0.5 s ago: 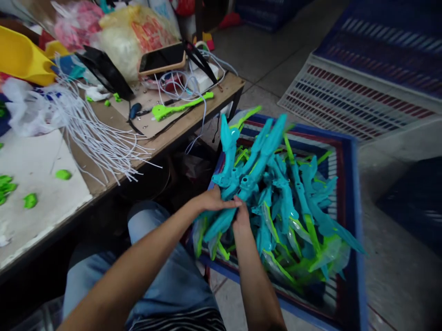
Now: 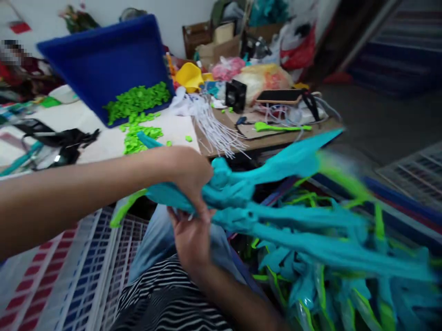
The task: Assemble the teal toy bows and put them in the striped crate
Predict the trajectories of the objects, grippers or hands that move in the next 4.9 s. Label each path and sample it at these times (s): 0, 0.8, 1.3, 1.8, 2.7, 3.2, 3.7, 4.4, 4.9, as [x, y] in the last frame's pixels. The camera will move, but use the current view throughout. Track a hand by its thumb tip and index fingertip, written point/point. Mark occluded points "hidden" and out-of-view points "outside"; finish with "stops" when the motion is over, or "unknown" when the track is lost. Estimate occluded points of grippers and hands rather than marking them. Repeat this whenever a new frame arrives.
teal toy bow with green tips: [222, 184] [166, 199] [166, 197] [176, 194] [180, 190] [182, 189] [183, 189] [186, 189] [182, 191]
teal toy bow with green tips: [236, 219] [174, 233] [173, 234] [171, 243] stops
teal toy bow with green tips: [233, 200] [176, 241] [175, 240] [173, 249] [177, 251] stops
small green plastic cap: [189, 139] [189, 139] [189, 139] [189, 139] [189, 141] [182, 193] [184, 193] hidden hidden
left hand: [206, 215]/[195, 181] [158, 209]/[164, 192] [156, 211]/[161, 193] [160, 203]/[173, 196] [170, 187]/[174, 188] [176, 183]/[178, 186] [178, 187]/[176, 188] [183, 191]/[180, 187] [180, 196]/[177, 189]
right hand: [210, 199]/[194, 187] [170, 250]/[162, 215] [169, 254]/[159, 220] [164, 261]/[160, 227] [185, 142]/[184, 139] [178, 195]/[175, 191] [179, 193]/[179, 187] [182, 197]/[176, 178] [168, 151]/[167, 148]

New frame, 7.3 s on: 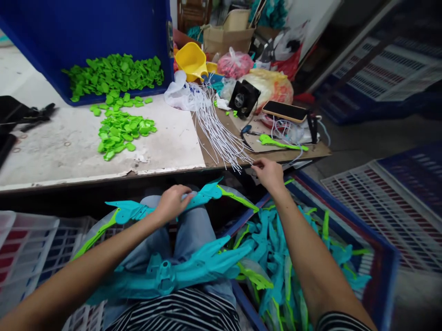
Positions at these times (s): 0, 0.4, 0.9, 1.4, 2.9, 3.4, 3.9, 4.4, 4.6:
teal toy bow with green tips: [180, 202] [169, 208] [169, 208] [168, 208] [171, 207] [169, 207] [169, 209] [174, 210] [174, 210]
white elastic string: [243, 156] [258, 186] [254, 187] [250, 191] [126, 226] [127, 220] [125, 221] [73, 226] [74, 227]
left hand: [192, 196]/[193, 194] [231, 215]/[232, 218] [248, 216]/[250, 218] [241, 220]/[241, 222] [53, 212]/[64, 217] [60, 198]/[62, 204] [65, 193]/[67, 195] [56, 207]/[64, 206] [59, 207]/[65, 207]
right hand: [253, 164]/[252, 164] [260, 213]/[261, 214] [264, 211]/[261, 212] [253, 217]/[254, 210] [155, 211]/[148, 205] [153, 213]/[148, 206] [139, 201]/[135, 197] [55, 202]/[59, 204] [58, 200]/[63, 202]

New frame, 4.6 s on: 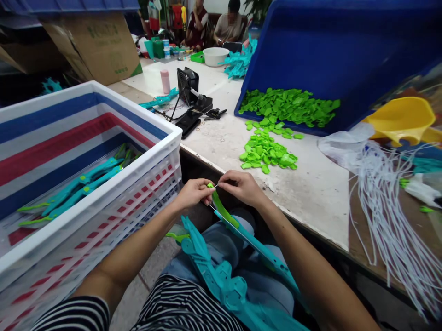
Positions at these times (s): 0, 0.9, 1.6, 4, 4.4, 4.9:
teal toy bow with green tips: [266, 256] [278, 257] [276, 257] [80, 189] [133, 219] [118, 219]
small green plastic cap: hidden hidden hidden [67, 189] [135, 218] [119, 222]
white elastic string: [215, 207] [316, 276] hidden hidden hidden hidden
left hand: [219, 189]/[215, 188] [217, 176]/[218, 176] [222, 177]/[217, 181] [31, 185]/[36, 187] [105, 214]/[110, 213] [105, 216]/[108, 216]
right hand: [220, 183]/[219, 186] [219, 188]/[216, 189] [221, 182]/[218, 173] [131, 172]/[128, 159] [138, 172]/[130, 160] [202, 237]/[203, 220]

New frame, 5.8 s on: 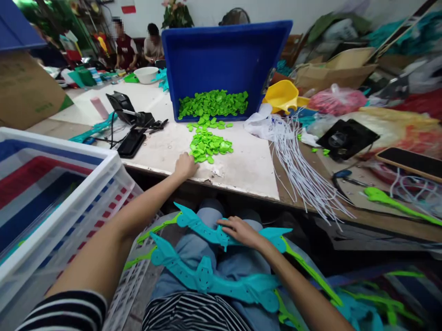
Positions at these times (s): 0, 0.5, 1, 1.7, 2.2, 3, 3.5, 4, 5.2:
teal toy bow with green tips: [222, 235] [227, 230] [223, 234] [221, 237] [221, 237] [226, 233] [230, 227] stops
small green plastic cap: hidden [227, 202] [229, 226] [223, 231] [223, 232] hidden hidden hidden hidden
small green plastic cap: hidden hidden hidden hidden hidden hidden [244, 178] [242, 193] [232, 233]
left hand: [195, 163]/[191, 160] [228, 199]/[228, 199] [231, 217]/[231, 214] [226, 221]/[223, 221] [227, 223]/[226, 226] [228, 234]/[227, 220] [226, 234]/[227, 227] [237, 221]/[230, 224] [236, 228]/[228, 223]
right hand: [222, 228]/[215, 222] [231, 205]/[224, 196] [228, 231]/[227, 227] [220, 232]/[222, 223] [220, 235]/[222, 228] [219, 178]/[217, 178] [239, 172]/[238, 174] [241, 197]/[238, 193] [230, 231]/[235, 214]

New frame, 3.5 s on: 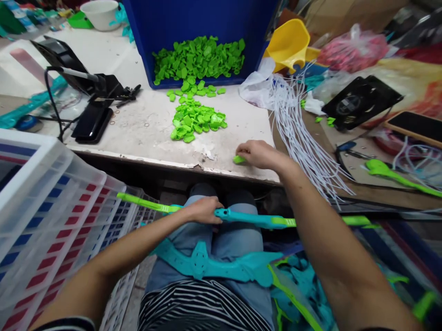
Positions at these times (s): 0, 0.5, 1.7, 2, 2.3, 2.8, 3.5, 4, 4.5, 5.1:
teal toy bow with green tips: [224, 215] [228, 215] [226, 213] [233, 217] [223, 221] stops
teal toy bow with green tips: [200, 263] [200, 263] [200, 263] [200, 263] [200, 263] [215, 263] [220, 259] [220, 262] [218, 258] [224, 260]
small green plastic cap: [239, 159] [237, 178] [226, 219] [224, 218] [223, 218] stops
small green plastic cap: hidden hidden hidden hidden hidden [221, 150] [232, 210] [222, 263] [217, 264] hidden
left hand: [220, 223]/[221, 214] [232, 209]/[224, 212] [230, 214]/[222, 208] [226, 221]/[231, 210] [215, 236]/[217, 225] [219, 263]/[215, 245] [224, 247]/[221, 251] [226, 249]/[219, 255] [222, 260]/[221, 255] [221, 292]/[229, 248]
right hand: [233, 152]/[232, 155] [237, 184]/[233, 179] [224, 218]/[229, 198] [234, 225]/[231, 209] [213, 167]/[209, 166] [217, 151]/[212, 138] [234, 216]/[233, 210] [224, 273]/[218, 264] [216, 261]/[220, 241] [222, 145]/[217, 140]

